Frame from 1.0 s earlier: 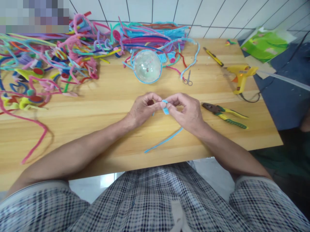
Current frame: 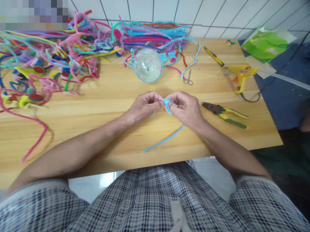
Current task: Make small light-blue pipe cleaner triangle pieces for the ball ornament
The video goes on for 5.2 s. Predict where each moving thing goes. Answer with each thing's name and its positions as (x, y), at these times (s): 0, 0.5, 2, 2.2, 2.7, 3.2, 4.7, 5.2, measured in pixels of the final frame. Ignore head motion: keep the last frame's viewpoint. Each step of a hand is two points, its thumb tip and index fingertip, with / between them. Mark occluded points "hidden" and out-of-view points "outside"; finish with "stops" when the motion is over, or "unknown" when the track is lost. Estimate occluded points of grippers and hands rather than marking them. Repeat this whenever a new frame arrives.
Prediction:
light-blue pipe cleaner triangle: (167, 106) (167, 106) (171, 112) (169, 112) (168, 109) (168, 110) (170, 109) (172, 112)
left hand: (171, 105)/(161, 105) (163, 105)/(161, 106) (171, 109)/(164, 106) (172, 108)/(162, 105) (168, 100)/(159, 104) (170, 103)/(164, 104) (173, 105)/(163, 108) (174, 107)/(168, 106)
right hand: (165, 103)/(165, 104) (166, 104)/(166, 105) (164, 104)/(170, 105) (160, 106)/(168, 106) (160, 105)/(166, 104) (161, 103)/(167, 100) (165, 101)/(170, 101) (168, 105)/(170, 104)

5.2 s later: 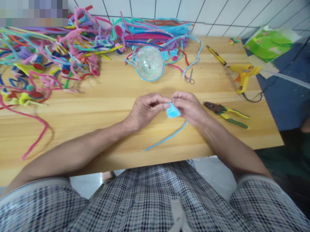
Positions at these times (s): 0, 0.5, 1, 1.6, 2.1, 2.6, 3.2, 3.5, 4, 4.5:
light-blue pipe cleaner triangle: (173, 111) (171, 107) (172, 101) (169, 94) (167, 97) (165, 105) (166, 102) (162, 99) stops
yellow and green pliers: (223, 111) (223, 111) (223, 111) (223, 111) (223, 111) (223, 111) (225, 112) (225, 111) (215, 109) (200, 104)
left hand: (175, 106)/(169, 105) (173, 100)/(164, 103) (172, 97)/(164, 107) (168, 102)/(164, 106) (164, 102)/(159, 106) (160, 105)/(157, 109) (162, 103)/(156, 108) (162, 102)/(160, 105) (159, 102)/(158, 106) (159, 99)/(157, 104)
right hand: (170, 104)/(172, 103) (165, 103)/(170, 104) (168, 103)/(168, 103) (170, 99)/(169, 99) (169, 99)/(167, 101) (165, 102)/(164, 103) (222, 113)/(227, 101) (227, 117)/(228, 108) (215, 118)/(215, 107) (200, 109)/(201, 102)

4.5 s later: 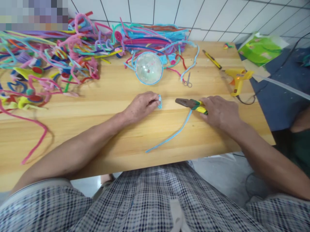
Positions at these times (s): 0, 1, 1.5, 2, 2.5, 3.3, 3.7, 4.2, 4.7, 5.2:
light-blue pipe cleaner triangle: (160, 102) (155, 99) (155, 99) (162, 103) (165, 104) (158, 88) (165, 94) (174, 99) (174, 95) (173, 96)
yellow and green pliers: (198, 106) (192, 86) (207, 86) (197, 90) (194, 91) (186, 101) (182, 103) (176, 109) (177, 112) (178, 113)
left hand: (159, 102)/(157, 107) (180, 124)/(173, 131) (165, 116)/(162, 116) (159, 107)/(160, 102) (162, 109)/(161, 106) (157, 97)/(154, 91) (162, 104)/(160, 88) (162, 109)/(169, 90) (163, 112)/(168, 106) (163, 113)/(166, 110)
right hand: (197, 111)/(199, 105) (177, 111)/(166, 103) (194, 112)/(186, 104) (187, 112)/(181, 104) (186, 111)/(179, 105) (190, 109)/(182, 96) (187, 110)/(181, 95) (185, 114)/(177, 99) (188, 113)/(179, 101) (186, 111)/(179, 105)

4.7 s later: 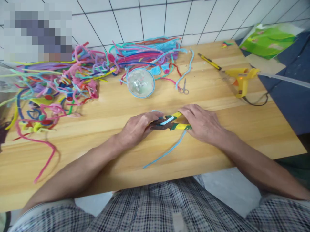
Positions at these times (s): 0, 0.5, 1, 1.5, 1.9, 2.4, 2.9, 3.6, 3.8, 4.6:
light-blue pipe cleaner triangle: (157, 114) (157, 115) (159, 117) (170, 82) (150, 88) (149, 89) (146, 77) (144, 81) (151, 88) (170, 100)
yellow and green pliers: (174, 122) (176, 123) (177, 126) (187, 100) (167, 105) (167, 105) (175, 99) (191, 102) (214, 100) (205, 103)
left hand: (157, 126)/(160, 120) (157, 127)/(159, 123) (159, 131)/(161, 126) (175, 135)/(164, 98) (179, 113)/(168, 107) (179, 113)/(169, 106) (163, 99)/(143, 68) (157, 92)/(156, 84) (163, 96)/(164, 92) (175, 108)/(172, 92)
right hand: (188, 122)/(176, 111) (185, 120)/(177, 114) (179, 122)/(177, 120) (173, 112)/(174, 110) (155, 116)/(164, 116) (151, 114)/(164, 116) (168, 107)/(168, 108) (188, 114)/(183, 99) (210, 108)/(215, 98) (178, 101)/(177, 101)

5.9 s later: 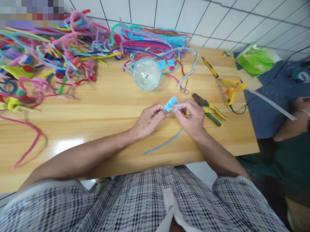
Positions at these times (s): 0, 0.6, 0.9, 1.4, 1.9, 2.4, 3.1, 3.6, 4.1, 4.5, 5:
short light-blue pipe cleaner snippet: hidden hidden hidden (195, 99) (214, 89) stops
left hand: (167, 112)/(164, 118) (166, 111)/(162, 117) (166, 112)/(160, 119) (166, 112)/(160, 119) (165, 110)/(160, 117) (170, 108)/(162, 110) (171, 111)/(165, 112) (170, 107)/(163, 108) (166, 105)/(160, 109) (168, 103)/(163, 103) (165, 98)/(163, 101)
right hand: (171, 108)/(170, 110) (168, 115)/(165, 117) (167, 117)/(165, 122) (196, 90)/(200, 98) (163, 110)/(167, 105) (165, 107)/(164, 99) (165, 108)/(167, 98) (168, 102)/(167, 95) (165, 104)/(166, 101) (164, 100)/(168, 98) (162, 102)/(166, 101)

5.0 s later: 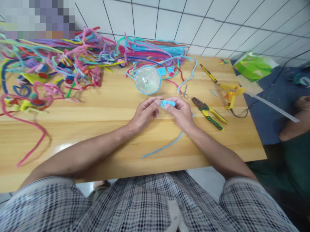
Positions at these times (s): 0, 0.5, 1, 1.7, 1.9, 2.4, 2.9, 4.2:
left hand: (164, 101)/(163, 104) (162, 99)/(160, 104) (166, 103)/(163, 104) (167, 105)/(162, 112) (170, 110)/(161, 113) (169, 105)/(161, 109) (172, 111)/(162, 111) (164, 109)/(160, 110)
right hand: (161, 105)/(166, 104) (164, 103)/(167, 105) (161, 106)/(165, 107) (167, 108)/(166, 105) (164, 107)/(169, 109) (171, 98)/(170, 104) (169, 99)/(170, 104) (164, 105)/(164, 94)

